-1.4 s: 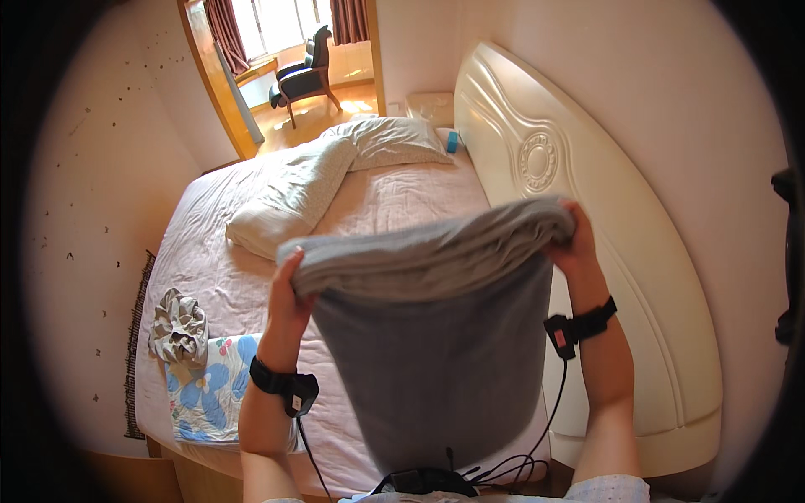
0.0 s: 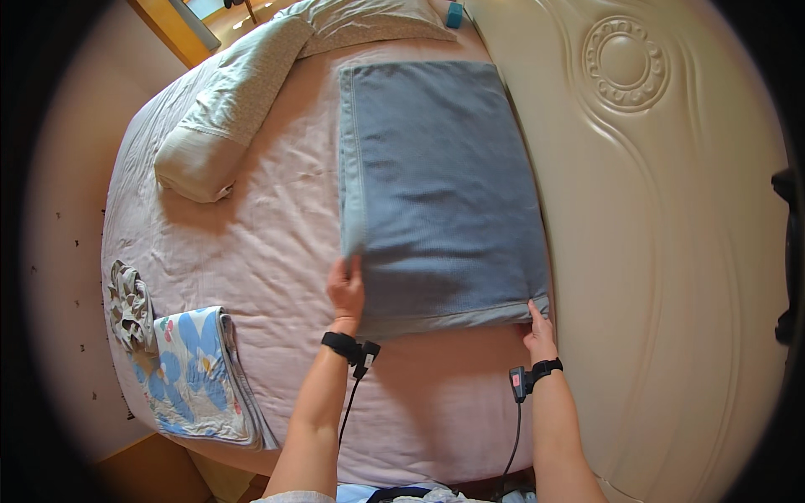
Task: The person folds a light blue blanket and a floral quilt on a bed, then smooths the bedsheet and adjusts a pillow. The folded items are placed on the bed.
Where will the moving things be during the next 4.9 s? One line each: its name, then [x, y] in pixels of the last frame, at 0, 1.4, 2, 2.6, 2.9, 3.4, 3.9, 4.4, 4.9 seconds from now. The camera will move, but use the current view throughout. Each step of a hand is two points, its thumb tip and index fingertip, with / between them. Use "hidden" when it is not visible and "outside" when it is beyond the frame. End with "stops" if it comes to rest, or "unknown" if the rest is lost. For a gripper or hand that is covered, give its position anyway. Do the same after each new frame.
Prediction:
light blue folded blanket: [440, 195] [442, 318] stops
floral folded quilt: [199, 377] [207, 380] [174, 404] [189, 501] [173, 484] outside hidden [425, 173] [449, 158]
left hand: [355, 259]/[351, 263] [252, 427]/[276, 423] [182, 451]/[190, 441] unknown
right hand: [528, 301]/[531, 300] [495, 362]/[497, 353] [306, 438]/[320, 421] [262, 483]/[288, 478] outside unknown

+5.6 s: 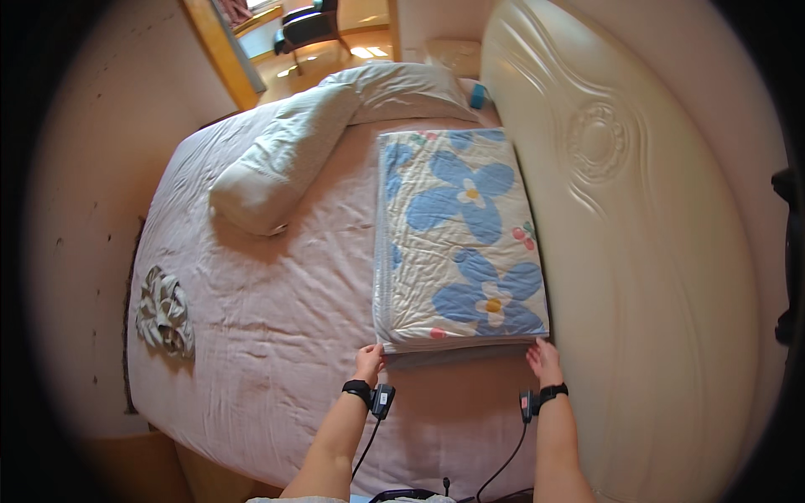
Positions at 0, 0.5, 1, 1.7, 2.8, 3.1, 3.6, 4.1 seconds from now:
beige garment: [165, 313] [165, 313] [165, 313] [165, 313] [111, 358] [115, 479] hidden outside
left hand: [383, 343]/[385, 346] [353, 444]/[364, 437] outside outside [133, 437]/[133, 432] [137, 450]/[136, 445] outside outside
right hand: [537, 337]/[538, 338] [453, 415]/[446, 412] [349, 483]/[346, 481] [199, 415]/[204, 411] [124, 378]/[128, 374] unknown

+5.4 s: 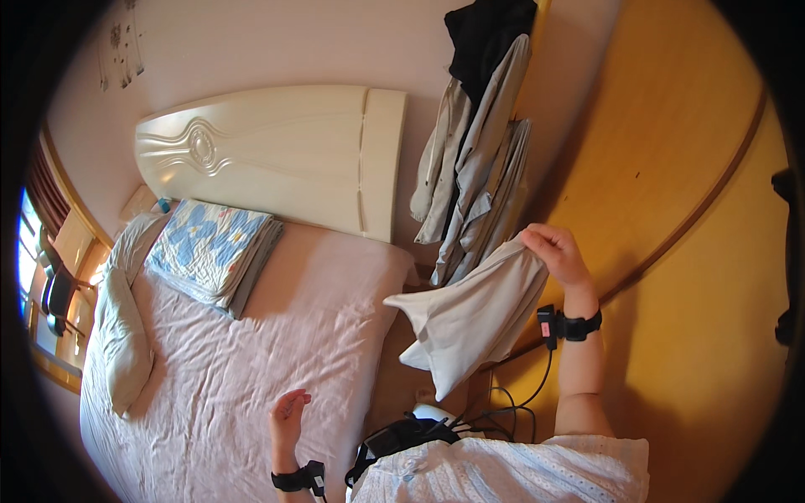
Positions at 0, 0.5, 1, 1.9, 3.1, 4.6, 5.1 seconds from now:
beige garment: [472, 314] [520, 176] [499, 174] [490, 223] hidden hidden hidden
left hand: [299, 398]/[302, 391] [310, 344]/[311, 339] [334, 359]/[333, 357] [360, 475]/[354, 469] unknown
right hand: [528, 231]/[533, 250] [535, 121]/[539, 135] [530, 119]/[522, 122] [341, 338]/[337, 333] unknown

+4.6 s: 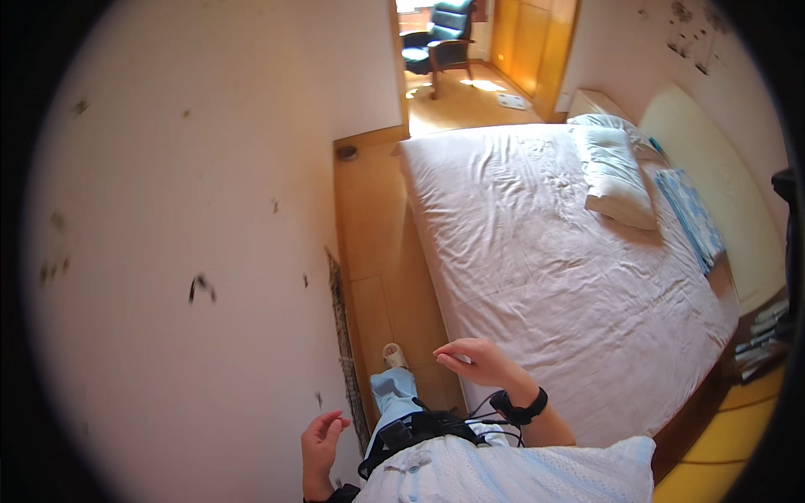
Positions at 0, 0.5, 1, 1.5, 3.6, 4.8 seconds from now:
pale patterned pillow: [613, 176] [613, 176] [613, 176] [613, 176] [608, 182] [651, 119]
left hand: [338, 420]/[339, 412] [330, 200]/[335, 198] [324, 115]/[325, 117] [354, 72]/[356, 74] [578, 72]/[578, 75] [644, 113]/[642, 116]
right hand: [444, 360]/[441, 354] [445, 187]/[445, 190] [404, 91]/[405, 94] [423, 81]/[424, 84] [587, 152]/[587, 153] [659, 72]/[663, 77]

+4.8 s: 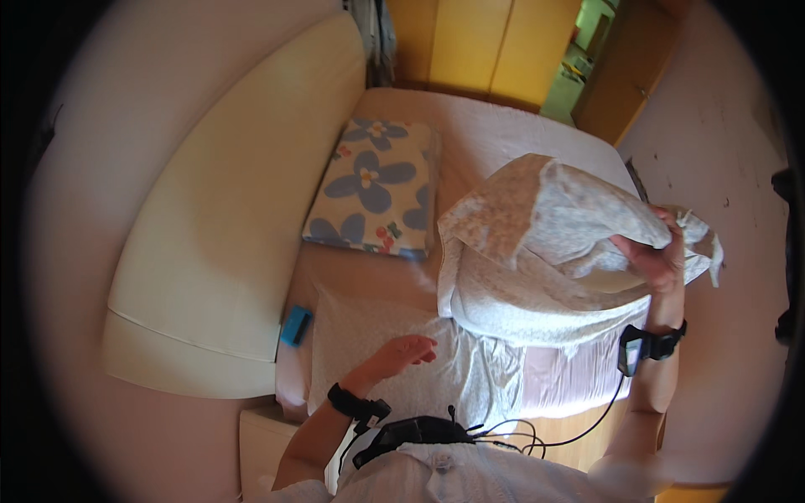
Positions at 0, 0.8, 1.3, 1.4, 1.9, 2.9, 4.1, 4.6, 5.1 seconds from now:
pale patterned pillow: [560, 251] [391, 132] [373, 180] [374, 179] [378, 186] stops
patterned pillow with pink end: [409, 358] [409, 358] [409, 358] [409, 358] [388, 343] [404, 355] [454, 312] [457, 315] [482, 337]
left hand: [421, 348]/[429, 346] [301, 341]/[307, 344] [302, 341]/[305, 346] [303, 342]/[307, 347] [317, 369]/[307, 371] [317, 341]/[323, 347] [339, 335]/[339, 341] [362, 328]/[357, 337] [351, 308]/[367, 308]
right hand: [662, 210]/[647, 199] [410, 140]/[409, 135] [376, 216]/[376, 216] [378, 217]/[378, 217] [416, 294]/[413, 299] [486, 413]/[465, 412] [469, 393]/[472, 403] [458, 403]/[446, 406] [603, 353]/[593, 333]

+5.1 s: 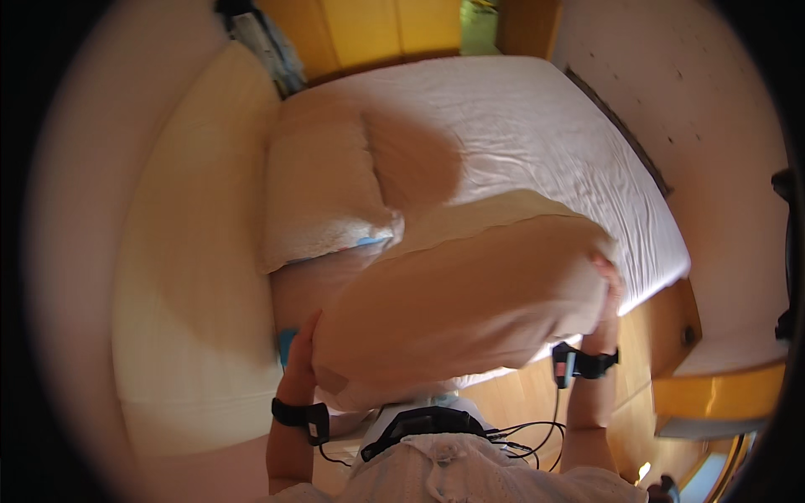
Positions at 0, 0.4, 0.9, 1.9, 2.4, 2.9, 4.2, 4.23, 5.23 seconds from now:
patterned pillow with pink end: [459, 296] [389, 336] [270, 134] [300, 151] [306, 176] [313, 184] [317, 214] stops
small blue bed brush: [287, 345] [287, 345] [287, 345] [287, 345] [287, 345] [287, 345] [296, 339] [296, 341] [366, 466]
left hand: [320, 317]/[338, 311] [233, 362]/[232, 341] [172, 219]/[185, 197] [256, 218]/[262, 215] [271, 266]/[276, 265] [271, 284]/[273, 284] [307, 362]/[288, 354] [310, 370]/[288, 362] [392, 466]/[380, 472]
right hand: [599, 264]/[580, 247] [637, 175]/[614, 144] outside [363, 150]/[365, 150] [385, 210]/[384, 213] [407, 238]/[409, 240] [444, 271]/[443, 279] [449, 279]/[448, 286] [448, 302]/[454, 307]

